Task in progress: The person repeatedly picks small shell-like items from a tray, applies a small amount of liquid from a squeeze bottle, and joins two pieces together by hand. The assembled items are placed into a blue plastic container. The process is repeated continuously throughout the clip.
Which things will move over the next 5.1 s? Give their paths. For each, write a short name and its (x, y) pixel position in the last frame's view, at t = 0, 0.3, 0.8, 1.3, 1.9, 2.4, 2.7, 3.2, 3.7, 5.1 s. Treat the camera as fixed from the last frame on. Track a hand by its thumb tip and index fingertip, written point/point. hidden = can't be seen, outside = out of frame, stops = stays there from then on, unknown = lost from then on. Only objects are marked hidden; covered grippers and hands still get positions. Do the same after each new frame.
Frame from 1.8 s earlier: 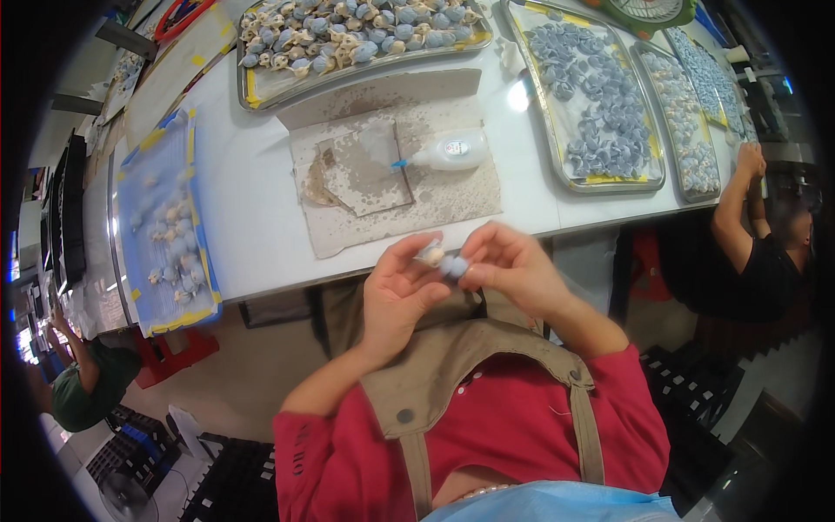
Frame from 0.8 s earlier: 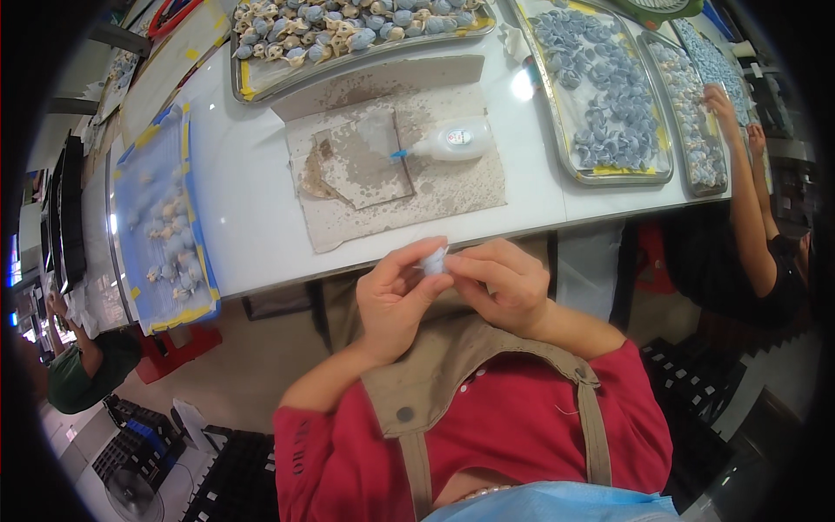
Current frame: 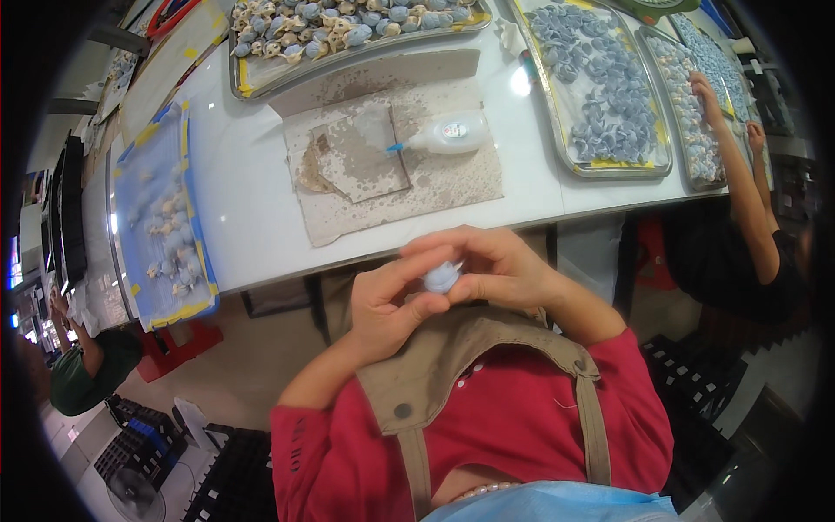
white squeeze bottle with blue tip: (449, 136) (449, 136) (449, 136) (449, 136) (449, 136) (449, 136) (449, 136) (449, 136) (449, 136) (512, 238)
small beige and blue figurine head: (442, 274) (445, 287) (435, 276) (430, 276) (429, 275) (427, 277) (426, 276) (353, 239) hidden hidden
small blue shell-like cap: (441, 279) (443, 291) (434, 280) (429, 278) (428, 278) (426, 279) (424, 279) (353, 240) hidden hidden
left hand: (447, 304)/(443, 255) (450, 311)/(451, 271) (437, 298)/(439, 257) (443, 297)/(436, 257) (443, 293)/(436, 259) (442, 295)/(433, 260) (441, 295)/(432, 259) (359, 249)/(335, 216) (185, 112)/(175, 106) (428, 269)/(417, 234)
right hand: (449, 297)/(417, 248) (449, 306)/(422, 262) (443, 297)/(412, 249) (443, 287)/(412, 247) (441, 285)/(410, 248) (439, 287)/(410, 251) (438, 286)/(408, 248) (439, 259)/(418, 210) (470, 190)/(459, 178) (505, 248)/(521, 217)

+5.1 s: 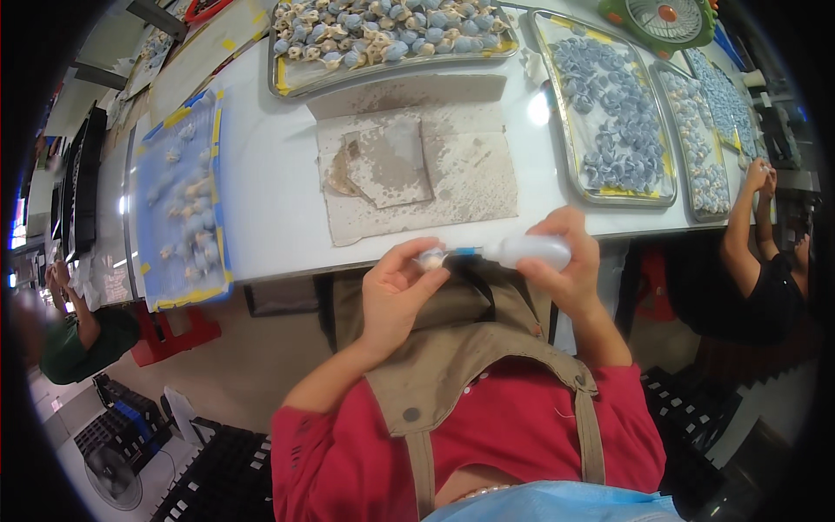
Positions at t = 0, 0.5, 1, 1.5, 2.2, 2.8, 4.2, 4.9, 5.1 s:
white squeeze bottle with blue tip: (526, 253) (517, 270) (520, 264) (519, 260) (481, 176) (479, 164) stops
small beige and blue figurine head: (431, 257) (432, 269) (429, 266) (430, 262) (421, 257) (451, 264) (451, 257) (462, 274) (461, 281)
small blue shell-like cap: hidden hidden hidden hidden hidden (612, 124) (450, 265) (461, 279) (459, 286)
left hand: (443, 278)/(436, 243) (446, 284)/(437, 250) (443, 282)/(433, 249) (443, 280)/(431, 247) (431, 272)/(423, 243) (452, 276)/(453, 247) (457, 278)/(454, 238) (460, 297)/(463, 255) (463, 303)/(465, 262)
right hand: (517, 263)/(534, 234) (501, 285)/(528, 256) (507, 276)/(530, 249) (503, 272)/(528, 248) (495, 172)/(502, 160) (598, 116)/(608, 101) (471, 274)/(471, 260) (470, 301)/(444, 242) (462, 303)/(436, 256)

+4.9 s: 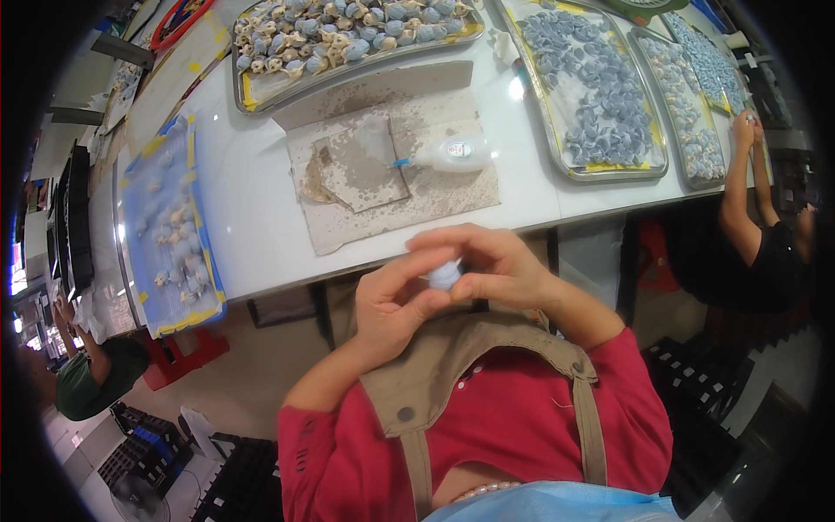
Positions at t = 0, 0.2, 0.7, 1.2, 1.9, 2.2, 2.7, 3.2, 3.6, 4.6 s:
white squeeze bottle with blue tip: (453, 155) (453, 155) (453, 155) (453, 155) (453, 155) (453, 155) (455, 154) (456, 154) (471, 186) (501, 261)
small beige and blue figurine head: (444, 271) (443, 279) (448, 290) (429, 275) (433, 281) (271, 212) hidden hidden hidden hidden
small blue shell-like cap: (444, 277) (442, 284) (446, 294) (428, 279) (434, 284) (272, 214) hidden hidden hidden hidden
small beige and blue figurine head: hidden hidden hidden hidden hidden hidden hidden (247, 109) (416, 262) (419, 261)
left hand: (444, 295)/(443, 251) (447, 302)/(445, 258) (450, 309)/(454, 274) (431, 300)/(431, 255) (441, 295)/(440, 266) (289, 216)/(270, 194) (231, 84)/(224, 71) (243, 121)/(239, 102) (423, 277)/(417, 242) (430, 279)/(421, 238)
right hand: (453, 298)/(423, 240) (447, 301)/(415, 256) (448, 307)/(419, 268) (444, 292)/(410, 243) (448, 286)/(416, 253) (460, 206)/(445, 188) (478, 165)/(478, 137) (471, 159)/(479, 124) (475, 203)/(484, 176) (485, 270)/(511, 240)

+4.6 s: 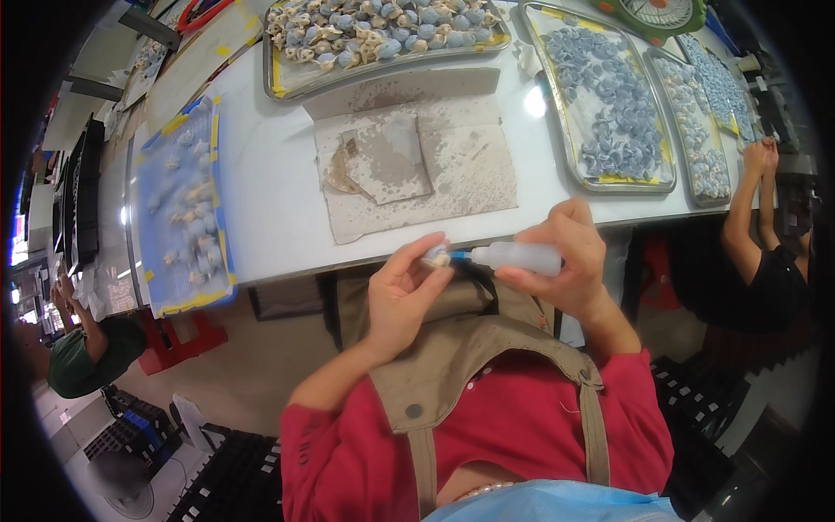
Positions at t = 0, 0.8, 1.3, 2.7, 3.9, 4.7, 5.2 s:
white squeeze bottle with blue tip: (519, 258) (521, 251) (521, 209) (477, 154) stops
small beige and blue figurine head: (437, 257) (433, 253) (430, 250) (447, 246) (450, 263) (458, 273) (452, 273)
small blue shell-like cap: hidden hidden hidden (519, 184) (452, 268) (458, 277) (451, 277)
right hand: (502, 268)/(529, 240) (505, 260)/(530, 235) (508, 218)/(526, 197) (530, 190)/(527, 164) (462, 278)/(449, 225) (464, 293)/(439, 250) (466, 283)/(439, 245)

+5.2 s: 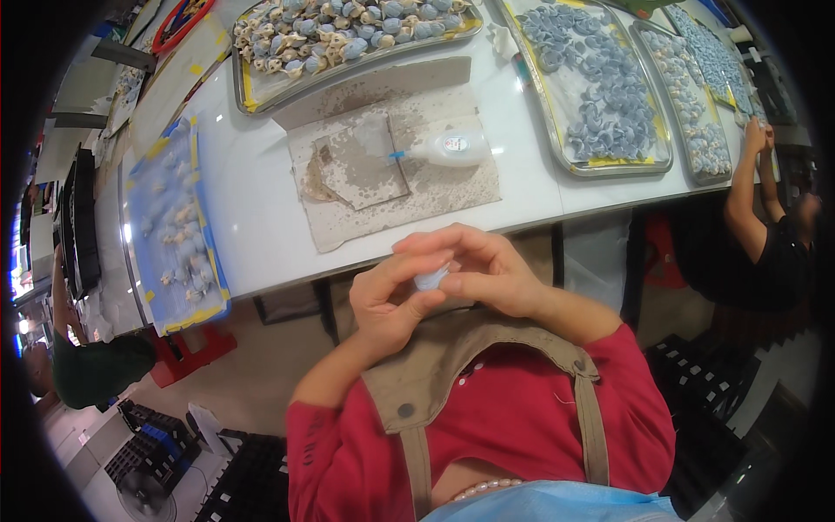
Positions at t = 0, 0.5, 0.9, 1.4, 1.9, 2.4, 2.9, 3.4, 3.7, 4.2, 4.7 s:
white squeeze bottle with blue tip: (449, 150) (449, 150) (449, 150) (454, 149) (445, 150) (465, 169) (507, 252) (493, 260) (497, 255) (494, 250) (471, 166)
small beige and blue figurine head: (431, 277) (423, 263) (171, 196) hidden hidden hidden hidden hidden hidden hidden hidden
small blue shell-like cap: (429, 281) (422, 266) (171, 196) hidden hidden hidden hidden hidden hidden hidden hidden
left hand: (443, 295)/(441, 258) (415, 268)/(408, 237) (177, 181)/(167, 177) (262, 64)/(255, 53) (262, 74)/(252, 61) (413, 276)/(411, 244) (425, 276)/(410, 240) (427, 276)/(410, 242) (425, 276)/(409, 244) (420, 272)/(406, 242) (411, 268)/(394, 238)
right hand: (445, 287)/(415, 250) (448, 257)/(423, 226) (471, 154)/(471, 126) (476, 153)/(480, 126) (470, 151)/(473, 122) (470, 187)/(477, 158) (495, 263)/(517, 230) (481, 270)/(505, 237) (487, 263)/(511, 233) (485, 258)/(509, 228) (473, 176)/(484, 158)

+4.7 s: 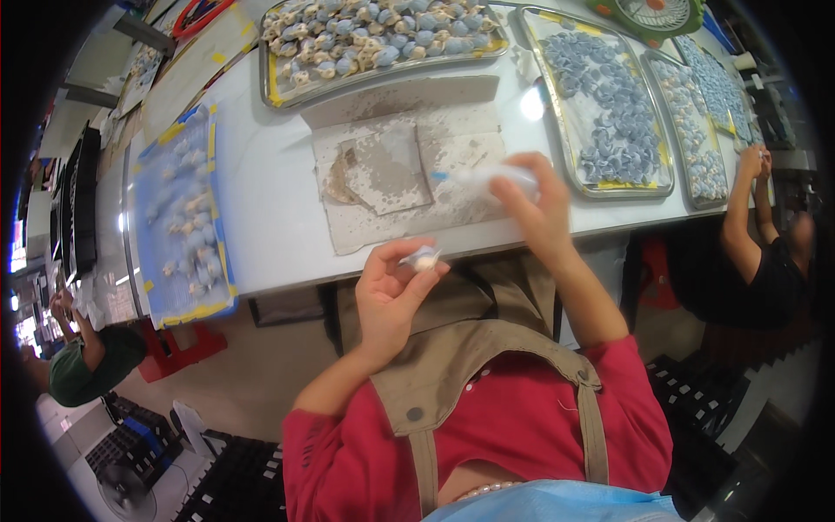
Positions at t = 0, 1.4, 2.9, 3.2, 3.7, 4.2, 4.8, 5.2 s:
white squeeze bottle with blue tip: (497, 181) (468, 155) stops
small beige and blue figurine head: (423, 260) (445, 256) (460, 283) (463, 290) (460, 288) (453, 279) (439, 270) (198, 164)
small blue shell-like cap: hidden (556, 155) (457, 288) (462, 294) (459, 292) (449, 283) (437, 273) (198, 164)
left hand: (432, 276)/(416, 245) (454, 277)/(442, 240) (460, 304)/(460, 265) (464, 308)/(467, 278) (458, 304)/(463, 276) (441, 303)/(450, 263) (418, 272)/(422, 243) (207, 157)/(199, 152)
right hand: (494, 191)/(505, 175) (564, 165)/(564, 151) (465, 300)/(441, 257) (465, 311)/(443, 268) (461, 303)/(442, 265) (467, 292)/(435, 251) (461, 261)/(438, 225) (486, 171)/(488, 140)

